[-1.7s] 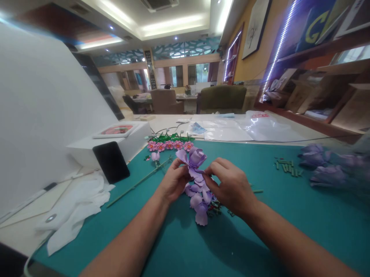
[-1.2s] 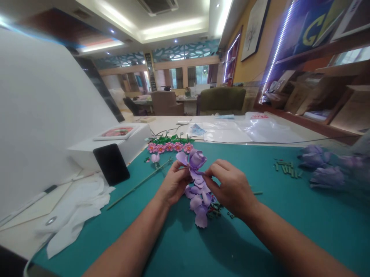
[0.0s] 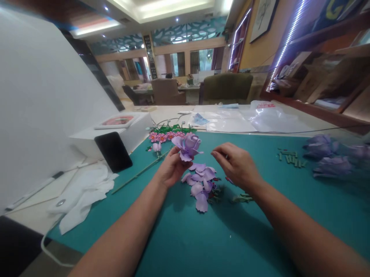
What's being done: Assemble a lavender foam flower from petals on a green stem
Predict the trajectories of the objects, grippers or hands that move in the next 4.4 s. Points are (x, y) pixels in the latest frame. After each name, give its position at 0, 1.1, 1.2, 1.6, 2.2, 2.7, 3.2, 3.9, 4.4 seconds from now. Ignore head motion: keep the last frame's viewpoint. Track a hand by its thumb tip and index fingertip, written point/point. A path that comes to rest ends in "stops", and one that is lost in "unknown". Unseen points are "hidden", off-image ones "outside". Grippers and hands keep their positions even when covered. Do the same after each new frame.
lavender petal: hidden (200, 169) (201, 165) (211, 159) (204, 156) stops
left hand: (189, 155)/(183, 149) (189, 156)/(189, 154) (188, 155)/(191, 155) (182, 152)/(186, 154) (184, 155)/(187, 154) (186, 155)/(190, 154) stops
right hand: (213, 153)/(212, 157) (205, 168)/(204, 172) (207, 165)/(204, 168) (209, 160)/(207, 158) (210, 156)/(208, 159) (209, 161)/(207, 166) stops

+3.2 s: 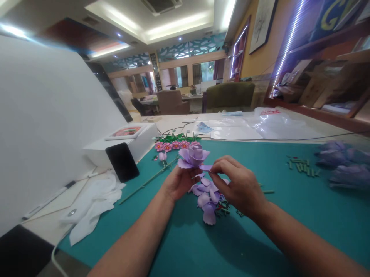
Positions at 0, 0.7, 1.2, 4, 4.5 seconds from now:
lavender flower head: (193, 156) (194, 157) (195, 156) (188, 152) (186, 151)
left hand: (193, 165)/(196, 164) (192, 160)/(196, 161) (193, 160)/(196, 163) (188, 160)/(184, 157) (186, 159)/(182, 156)
right hand: (214, 171)/(213, 177) (215, 169)/(215, 176) (215, 169)/(215, 175) (262, 239)/(266, 236) (216, 172)/(214, 176)

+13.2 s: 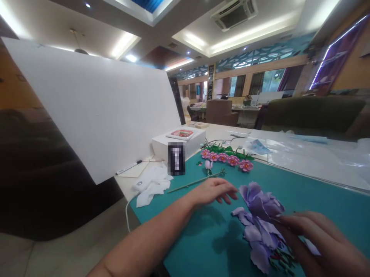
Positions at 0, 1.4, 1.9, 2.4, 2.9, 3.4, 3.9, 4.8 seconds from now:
lavender flower head: hidden (279, 195) (275, 192) (271, 193) (271, 198) (275, 209) (280, 217) (261, 192)
left hand: (233, 185)/(235, 193) (273, 205)/(275, 204) (271, 201)/(269, 201) (269, 202)/(272, 204) (270, 199)/(285, 209) (275, 201)/(281, 202) (270, 202)/(278, 213) (257, 190)/(258, 187)

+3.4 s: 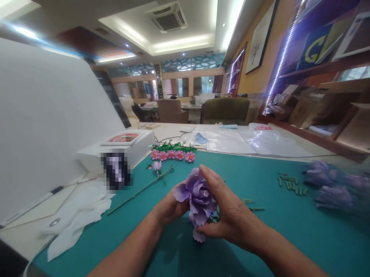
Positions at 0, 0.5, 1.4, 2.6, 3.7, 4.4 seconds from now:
lavender flower head: (197, 192) (199, 197) (190, 181) (206, 179) (206, 175) (207, 175)
green stem with bud: (149, 185) (149, 185) (149, 185) (149, 182) (159, 195) (159, 196)
left hand: (196, 186)/(204, 184) (193, 188)/(202, 193) (185, 181)/(189, 178) (171, 171)/(169, 167) (191, 182)/(187, 188) (189, 183)/(186, 188)
right hand: (202, 225)/(201, 167) (201, 230)/(202, 165) (210, 188)/(210, 166) (209, 167)/(207, 169) (205, 171)/(206, 168) (202, 174)/(204, 167)

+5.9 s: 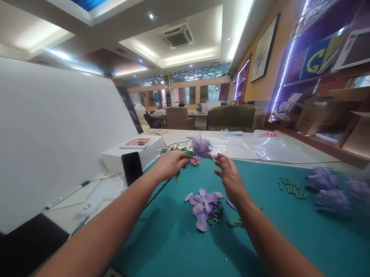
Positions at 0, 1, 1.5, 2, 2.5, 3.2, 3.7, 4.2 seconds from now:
lavender flower head: (201, 146) (167, 115) (201, 126) (269, 169) (294, 186) (299, 190) stops
green stem with bud: (166, 182) (194, 177) (240, 188) (351, 233) outside outside stops
left hand: (188, 162)/(187, 168) (192, 155)/(191, 153) (209, 158)/(208, 154) (210, 182)/(208, 185) (207, 188)/(206, 191) (207, 187)/(206, 191) (207, 187)/(205, 191) (202, 183)/(201, 186)
right hand: (219, 159)/(216, 155) (193, 187)/(192, 193) (245, 201)/(243, 206) (365, 249)/(363, 257) outside outside outside outside

